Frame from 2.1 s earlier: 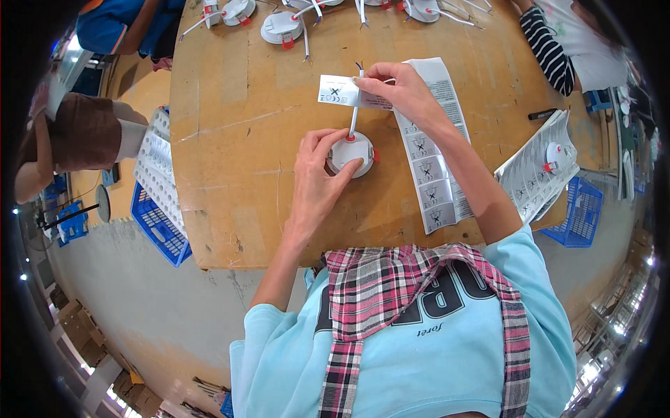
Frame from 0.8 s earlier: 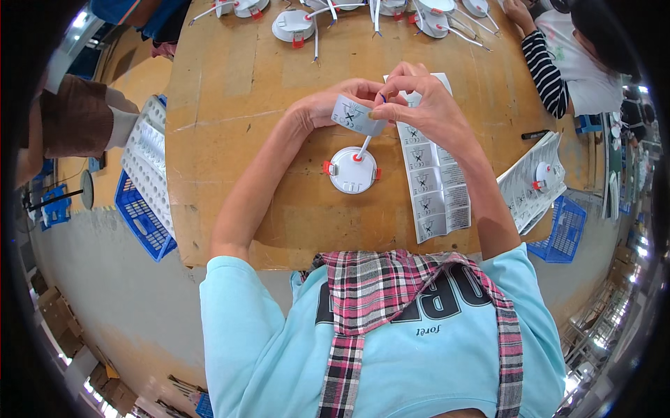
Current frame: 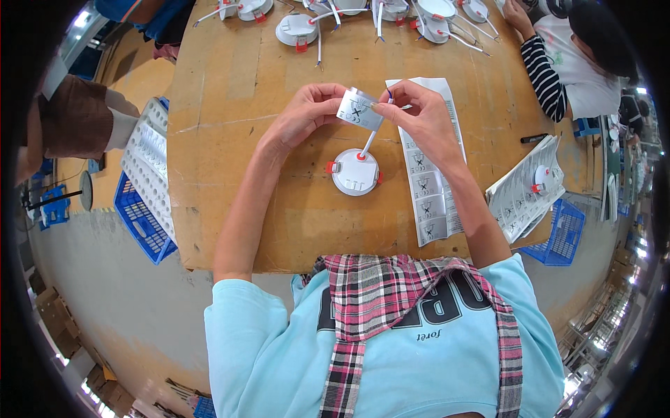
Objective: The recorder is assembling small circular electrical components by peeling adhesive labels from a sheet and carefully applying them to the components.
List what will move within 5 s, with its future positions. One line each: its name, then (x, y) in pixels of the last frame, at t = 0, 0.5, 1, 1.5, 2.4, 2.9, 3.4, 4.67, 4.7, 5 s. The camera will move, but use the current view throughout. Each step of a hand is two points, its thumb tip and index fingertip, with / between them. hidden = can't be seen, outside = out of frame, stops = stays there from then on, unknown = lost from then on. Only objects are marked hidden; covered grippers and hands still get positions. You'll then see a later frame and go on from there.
left hand: (347, 101)/(356, 99) (344, 97)/(354, 97) (343, 99)/(351, 98) (341, 97)/(351, 95) (348, 95)/(351, 100) (347, 94)/(348, 100) (347, 98)/(348, 104) (352, 98)/(353, 102) (352, 97)/(353, 102) (338, 97)/(340, 100)
right hand: (378, 108)/(383, 105) (379, 102)/(381, 100) (379, 101)/(382, 98) (378, 99)/(381, 95) (376, 98)/(381, 96) (371, 108)/(382, 97) (375, 106)/(378, 95) (378, 114)/(381, 121) (378, 113)/(381, 120) (370, 111)/(372, 119)

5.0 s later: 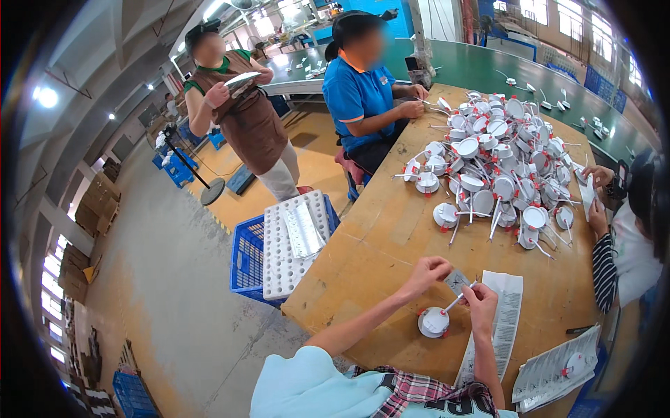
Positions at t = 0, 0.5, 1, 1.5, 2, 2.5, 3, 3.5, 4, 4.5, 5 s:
white round downlight with red clips and cable: (433, 322) (436, 321) (386, 288) stops
silver adhesive label: (456, 282) (456, 279) (400, 248) stops
white round downlight with red clips and cable: (445, 214) (445, 214) (445, 214) (445, 214) (445, 214) (446, 226) (443, 300) (448, 322) (451, 316) (451, 312) (441, 305)
left hand: (452, 270)/(452, 273) (443, 333)/(442, 305) (398, 294)/(388, 270) unknown
right hand: (466, 287)/(465, 293) (467, 285)/(464, 289) (488, 282)/(483, 279) (514, 270)/(510, 266) (521, 277)/(517, 273) (514, 279)/(509, 275) (489, 271)/(478, 274) (486, 266)/(476, 268) (501, 256)/(487, 255) (492, 255)/(481, 254) (508, 251)/(491, 248)

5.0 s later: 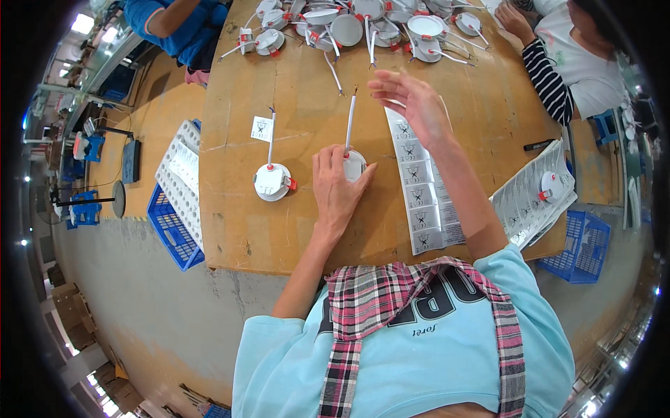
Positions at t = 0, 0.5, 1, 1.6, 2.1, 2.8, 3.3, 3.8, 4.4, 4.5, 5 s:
white round downlight with red clips and cable: (350, 166) (351, 167) (352, 166) (351, 165) (336, 153) stops
silver adhesive label: (422, 132) (422, 132) (422, 132) (422, 132) (422, 132) (422, 132) (431, 132) (433, 132) (429, 130) (432, 128) (540, 133)
left hand: (368, 168)/(348, 151) (369, 169)/(349, 150) (370, 168)/(350, 149) (369, 171)/(347, 146) (385, 176)/(380, 154) (389, 116)/(392, 121) (400, 108)/(411, 118) (406, 113)/(414, 119) (409, 114)/(411, 127) (403, 112)/(403, 125) (408, 130)/(396, 133)
right hand: (403, 70)/(377, 74) (354, 95)/(357, 99) (357, 87)/(350, 95) (375, 77)/(367, 76) (436, 128)/(428, 123) (427, 141)/(423, 133) (420, 122)/(421, 115) (420, 123)/(427, 119) (424, 127)/(432, 124) (432, 132)/(440, 129) (566, 131)/(563, 131)

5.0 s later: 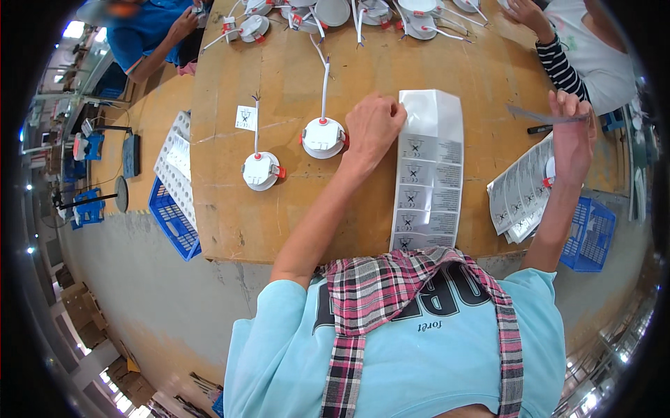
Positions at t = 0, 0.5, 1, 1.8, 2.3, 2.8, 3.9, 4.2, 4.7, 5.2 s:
white round downlight with red clips and cable: (323, 138) (323, 138) (324, 136) (351, 167) (351, 167) (351, 167) (351, 167) (351, 167) (352, 166) (356, 162)
silver adhesive label: (544, 116) (416, 111) (420, 107) (378, 149) (349, 118) (349, 109) (348, 110) (349, 110) (355, 109) (364, 107)
left hand: (402, 111)/(391, 115) (429, 118)/(426, 107) (354, 136)/(317, 107) (359, 145)/(361, 141) (332, 113)/(333, 118) (331, 105)/(335, 106) (331, 104)/(336, 105) (333, 107)/(337, 106) (335, 117)/(323, 107) (363, 166)/(346, 142)
right hand: (573, 116)/(569, 116) (437, 95)/(436, 78) (431, 107)/(429, 103) (392, 145)/(391, 140) (365, 110)/(365, 108) (363, 100)/(362, 93) (363, 102)/(364, 91) (364, 95)/(369, 87) (344, 102)/(361, 106) (357, 84)/(367, 98)

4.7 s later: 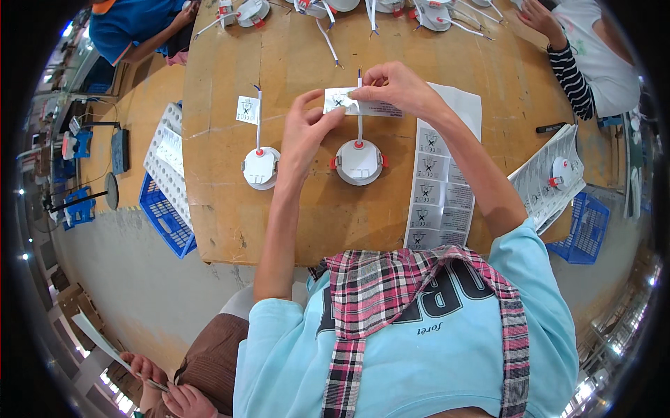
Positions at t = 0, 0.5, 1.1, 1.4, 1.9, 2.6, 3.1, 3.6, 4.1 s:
white round downlight with red clips and cable: (359, 162) (363, 158) (365, 159) (366, 160) (368, 152) (365, 155) (368, 154) stops
silver adhesive label: (362, 101) (372, 100) (376, 103) (374, 103) (372, 102) (363, 108) (362, 102) (364, 95) (362, 92)
left hand: (344, 111)/(329, 99) (373, 164)/(354, 137) (376, 166)/(356, 139) (375, 167)/(357, 141) (348, 136)/(346, 120) (375, 91)/(391, 91) (354, 85)/(362, 84) (345, 81)/(355, 86) (341, 81)/(351, 81)
right hand: (353, 95)/(370, 99) (367, 76)/(376, 91) (369, 88)/(379, 90) (372, 90)/(384, 88) (374, 91)/(384, 86) (374, 103)/(384, 92) (377, 99)/(388, 90) (380, 91)/(384, 88) (376, 88)/(380, 82)

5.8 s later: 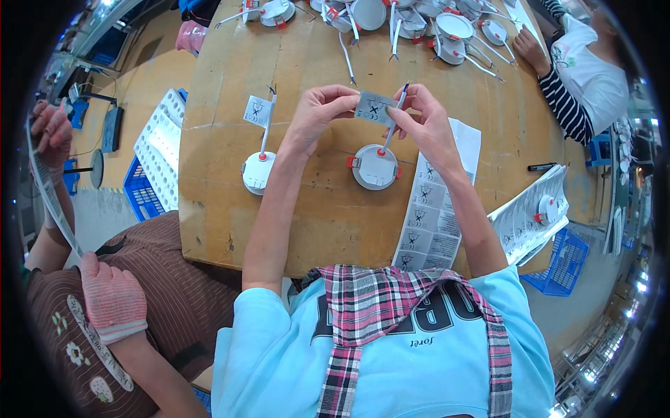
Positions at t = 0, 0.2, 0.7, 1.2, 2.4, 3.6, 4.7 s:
left hand: (355, 98)/(362, 99) (355, 95)/(359, 96) (356, 92)/(363, 98) (361, 97)/(361, 98) (358, 96)/(360, 96) (358, 99)/(361, 103) (347, 82)/(364, 95)
right hand: (392, 111)/(396, 100) (392, 107)/(396, 97) (391, 107)/(394, 100) (388, 108)/(393, 97) (385, 107)/(393, 94) (407, 103)/(404, 90) (399, 103)/(393, 103)

